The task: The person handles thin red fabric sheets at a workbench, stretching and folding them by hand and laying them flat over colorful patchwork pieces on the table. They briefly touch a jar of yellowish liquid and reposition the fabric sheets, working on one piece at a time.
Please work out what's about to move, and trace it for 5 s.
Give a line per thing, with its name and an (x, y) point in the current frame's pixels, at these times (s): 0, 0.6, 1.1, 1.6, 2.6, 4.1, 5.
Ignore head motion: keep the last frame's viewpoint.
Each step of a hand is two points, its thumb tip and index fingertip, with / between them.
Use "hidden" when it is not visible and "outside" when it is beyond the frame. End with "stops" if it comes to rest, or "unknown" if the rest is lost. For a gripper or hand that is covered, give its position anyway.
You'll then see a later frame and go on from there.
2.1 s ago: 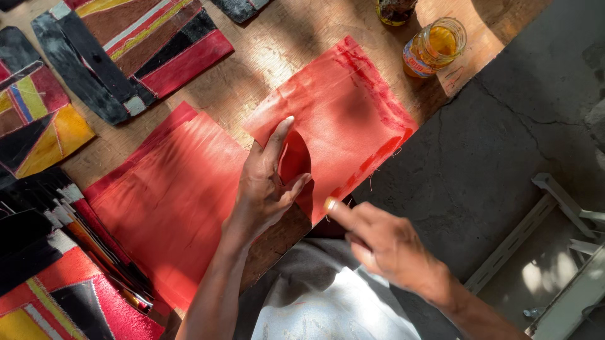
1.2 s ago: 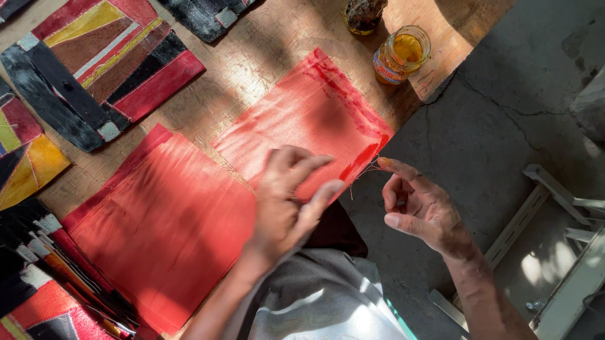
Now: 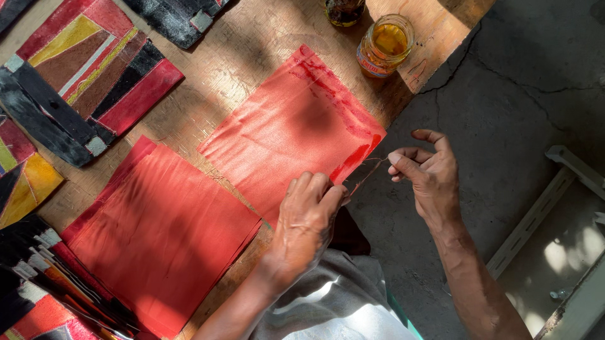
red fabric sheet with glued edges: (293, 132) (300, 157) (302, 167) (299, 160) (288, 114) stops
loose red thread: (367, 175) (369, 197) (372, 223) (261, 222) (329, 173) (500, 100) hidden
left hand: (334, 210)/(343, 198) (351, 236)/(362, 218) (346, 269)/(360, 251) (252, 245)/(243, 231) (313, 180)/(320, 172) (481, 97)/(499, 90) (459, 100)/(522, 70)
right hand: (394, 155)/(413, 131) (353, 154)/(362, 114) (288, 93)/(262, 60) (288, 94)/(260, 71) (331, 183)/(323, 127) (552, 86)/outside (553, 82)/outside

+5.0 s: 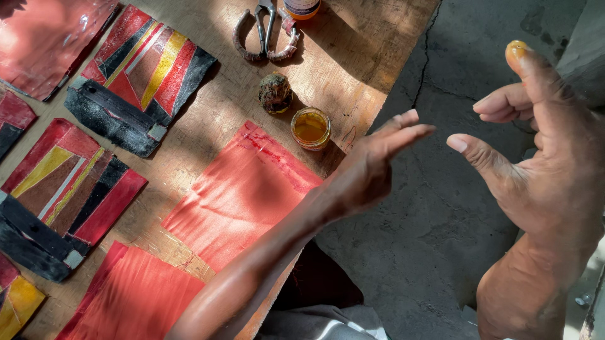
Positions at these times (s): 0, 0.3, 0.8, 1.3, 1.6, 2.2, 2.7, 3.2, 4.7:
red fabric sheet with glued edges: (244, 196) (244, 196) (244, 196) (254, 207) (253, 208) (290, 229) (268, 213) (267, 210) (270, 205)
left hand: (389, 157)/(430, 128) (369, 183)/(393, 160) (197, 209)/(174, 188) (209, 218)/(200, 193) (231, 204)/(224, 174) (249, 252)/(243, 189) (225, 231)/(227, 182) (215, 231)/(225, 171) (225, 225)/(226, 170)
right hand: (448, 142)/(511, 65) (436, 156)/(506, 85) (366, 192)/(382, 122) (347, 171)/(322, 126) (333, 163)/(323, 114) (344, 149)/(313, 116) (375, 193)/(385, 138) (345, 241)/(328, 186) (318, 305)/(277, 275)

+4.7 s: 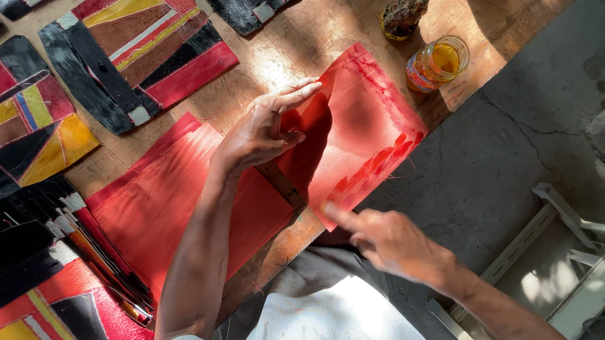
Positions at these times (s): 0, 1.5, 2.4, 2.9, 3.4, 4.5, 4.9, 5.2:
red fabric sheet with glued edges: (350, 135) (346, 130) (335, 139) (338, 136) (325, 92) (325, 132) (324, 141) (322, 141)
left hand: (293, 141)/(322, 82) (298, 133)/(320, 75) (305, 124)/(331, 105) (306, 125)/(334, 97) (315, 123)/(334, 35) (322, 187)/(282, 140) (319, 194)/(280, 142) (319, 194)/(278, 142)
right hand: (355, 247)/(328, 207) (361, 234)/(328, 196) (433, 164)/(421, 131) (423, 165)/(391, 154) (441, 116)/(442, 77) (427, 174)/(441, 130) (390, 219)/(380, 179) (406, 194)/(417, 142)

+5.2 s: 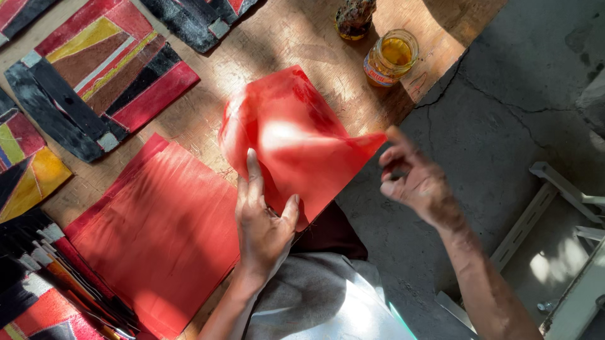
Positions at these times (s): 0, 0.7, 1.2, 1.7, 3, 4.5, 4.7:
red fabric sheet with glued edges: (295, 146) (297, 41) (298, 126) (297, 137) (298, 139) (294, 143) (295, 142)
left hand: (296, 198)/(249, 152) (331, 94)/(242, 14) (306, 183)/(254, 138) (299, 195)/(251, 148) (233, 87)/(216, 75) (251, 92)/(246, 67) (250, 96)/(245, 63)
right hand: (384, 190)/(389, 137) (434, 147)/(477, 83) (396, 185)/(405, 133) (367, 205)/(360, 167) (357, 218)/(330, 194) (421, 93)/(412, 57) (466, 95)/(477, 60)

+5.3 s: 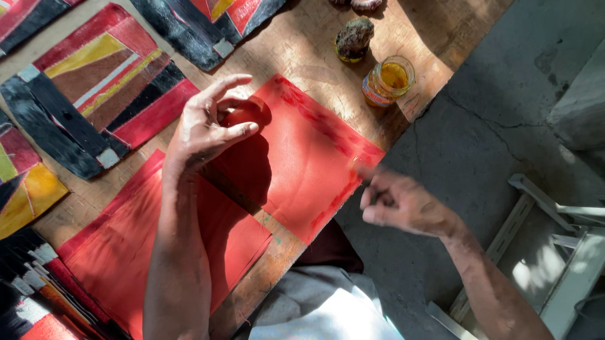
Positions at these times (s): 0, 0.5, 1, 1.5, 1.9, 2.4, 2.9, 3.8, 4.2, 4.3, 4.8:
left hand: (255, 130)/(250, 80) (255, 129)/(253, 83) (255, 134)/(262, 103) (250, 127)/(261, 108) (251, 129)/(261, 114) (255, 137)/(266, 122) (252, 153)/(274, 111) (300, 210)/(267, 172) (303, 221)/(269, 180) (301, 225)/(267, 184) (299, 229)/(264, 186)
right hand: (372, 222)/(351, 176) (352, 235)/(326, 192) (336, 252)/(304, 214) (341, 252)/(312, 210) (363, 225)/(343, 187) (360, 222)/(344, 175) (350, 247)/(336, 220) (396, 130)/(391, 83) (401, 112)/(394, 78) (406, 117)/(402, 75) (399, 194)/(405, 144)

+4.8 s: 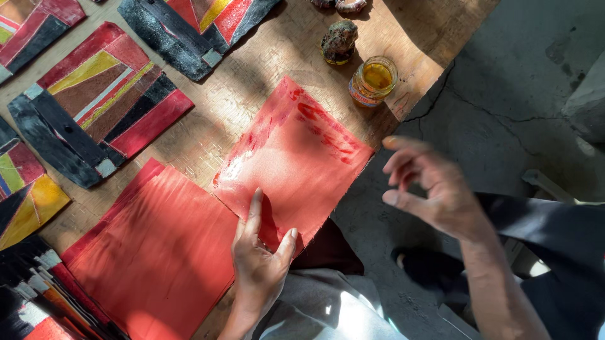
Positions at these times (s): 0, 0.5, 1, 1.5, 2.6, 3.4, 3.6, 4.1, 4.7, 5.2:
left hand: (294, 232)/(258, 190) (293, 230)/(259, 186) (295, 233)/(263, 187) (297, 240)/(269, 187) (282, 243)/(266, 192) (250, 152)/(247, 133) (250, 151)/(257, 138) (256, 142)/(261, 122) (258, 154)/(262, 124) (254, 154)/(263, 127)
right hand: (390, 194)/(395, 144) (369, 223)/(358, 185) (351, 245)/(332, 204) (337, 260)/(313, 226) (331, 271)/(302, 236) (375, 198)/(349, 170) (390, 189)/(362, 161) (394, 119)/(386, 76) (399, 120)/(398, 78) (367, 209)/(359, 147)

